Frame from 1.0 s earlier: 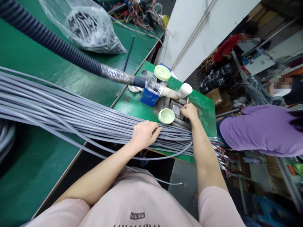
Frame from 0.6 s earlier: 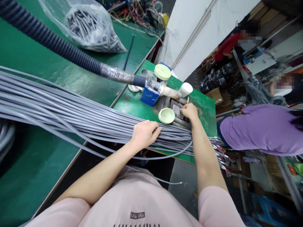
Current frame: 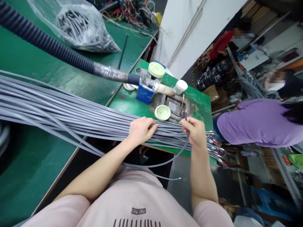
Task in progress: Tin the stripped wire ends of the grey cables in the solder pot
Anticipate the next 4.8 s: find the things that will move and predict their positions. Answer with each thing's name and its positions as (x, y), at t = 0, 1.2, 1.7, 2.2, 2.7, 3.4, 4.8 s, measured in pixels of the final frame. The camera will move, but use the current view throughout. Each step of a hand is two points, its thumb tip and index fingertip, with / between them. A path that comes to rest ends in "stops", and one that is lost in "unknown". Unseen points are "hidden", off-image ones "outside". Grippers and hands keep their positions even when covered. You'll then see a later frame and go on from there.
grey cable with stripped wire ends: (173, 159) (172, 174) (176, 158) (170, 172) (172, 173) (191, 195) (187, 148)
left hand: (157, 124)/(153, 126) (176, 152)/(179, 152) (177, 159)/(179, 157) (175, 154)/(176, 153) (176, 153)/(175, 154) (166, 138)/(165, 131) (151, 130)/(154, 125)
right hand: (181, 120)/(181, 125) (175, 154)/(169, 156) (181, 148)/(177, 147) (197, 143)/(194, 144) (179, 145)/(177, 148) (185, 139)/(183, 131) (194, 95)/(190, 98)

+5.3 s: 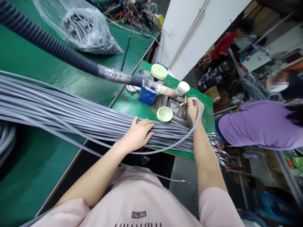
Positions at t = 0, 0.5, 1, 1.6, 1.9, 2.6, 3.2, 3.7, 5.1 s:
grey cable with stripped wire ends: (180, 142) (190, 150) (188, 199) (195, 212) (197, 216) (195, 216) (195, 215) (197, 217) (204, 198)
left hand: (153, 132)/(156, 127) (153, 132)/(156, 126) (178, 149)/(179, 152) (178, 155)/(176, 164) (177, 157)/(176, 166) (176, 154)/(178, 158) (176, 153)/(177, 153) (177, 153)/(175, 153) (175, 153)/(175, 150)
right hand: (190, 98)/(186, 101) (197, 102)/(193, 103) (178, 170)/(178, 165) (179, 179)/(181, 174) (179, 181)/(181, 177) (176, 181)/(178, 177) (177, 182)/(178, 176) (177, 183)/(178, 177) (205, 198)/(200, 190)

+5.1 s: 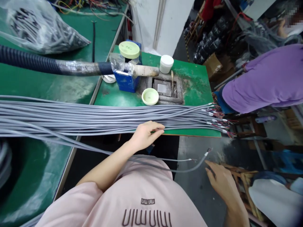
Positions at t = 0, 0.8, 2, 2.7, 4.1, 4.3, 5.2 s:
grey cable with stripped wire ends: hidden (201, 152) (166, 166) (166, 165) (167, 144) (167, 142) (172, 136)
left hand: (163, 132)/(165, 129) (174, 145)/(176, 141) (167, 125)/(163, 126) (167, 124)/(164, 125) (152, 118)/(149, 115) stops
right hand: (207, 167)/(203, 161) (231, 143)/(220, 137) (173, 137)/(167, 141) (171, 136)/(165, 140) (153, 96)/(154, 99) (152, 96)/(152, 100) (167, 85)/(167, 87)

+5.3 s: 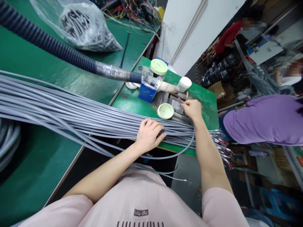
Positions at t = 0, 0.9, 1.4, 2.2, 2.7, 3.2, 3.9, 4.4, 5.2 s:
grey cable with stripped wire ends: (178, 154) (177, 154) (175, 162) (166, 174) (167, 174) (168, 178) (167, 175) (170, 171) (170, 175)
left hand: (166, 134)/(164, 129) (165, 133)/(164, 129) (165, 134)/(165, 130) (169, 139)/(173, 143) (175, 150)/(175, 152) (178, 160)/(176, 163) (176, 156)/(176, 156) (180, 158)/(176, 159) (172, 143)/(172, 141)
right hand: (183, 104)/(182, 105) (181, 105)/(180, 105) (181, 124)/(179, 126) (169, 150)/(163, 151) (185, 150)/(182, 147) (178, 153)/(174, 150) (201, 140)/(196, 140) (174, 145)/(174, 145) (184, 143)/(180, 144)

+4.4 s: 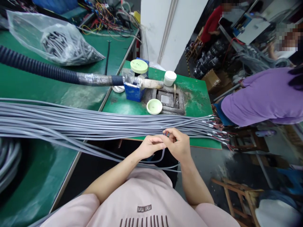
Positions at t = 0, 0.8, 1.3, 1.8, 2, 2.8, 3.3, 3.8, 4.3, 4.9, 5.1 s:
grey cable with stripped wire ends: (160, 160) (161, 163) (173, 166) (218, 155) (200, 158) (178, 156) (177, 156) (176, 155) (176, 156) (180, 149) (182, 136)
left hand: (168, 146)/(167, 148) (159, 134)/(161, 132) (158, 138)/(162, 129) (171, 160)/(177, 151) (159, 135)/(161, 131) stops
right hand: (162, 135)/(163, 135) (169, 131)/(167, 133) (172, 131)/(170, 123) (219, 91)/(211, 91) (192, 93)/(187, 94) (160, 97)/(158, 97) (157, 96)/(155, 98) (157, 96)/(155, 99) (155, 97)/(154, 100) (165, 88)/(163, 90) (179, 81)/(176, 84)

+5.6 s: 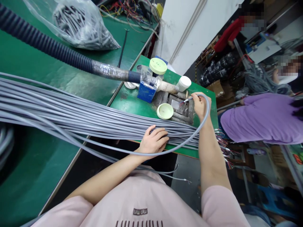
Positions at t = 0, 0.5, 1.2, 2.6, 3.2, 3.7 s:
grey cable with stripped wire ends: (185, 143) (184, 142) (202, 163) (187, 194) (183, 180) (177, 157)
left hand: (165, 141)/(169, 139) (165, 141)/(169, 139) (180, 212)/(188, 215) (177, 148)/(172, 146) (176, 143)/(172, 142) (167, 140)/(169, 139)
right hand: (193, 94)/(191, 96) (189, 95)/(187, 97) (220, 116)/(216, 110) (177, 156)/(171, 165) (179, 138)/(177, 142) (175, 115)/(179, 123)

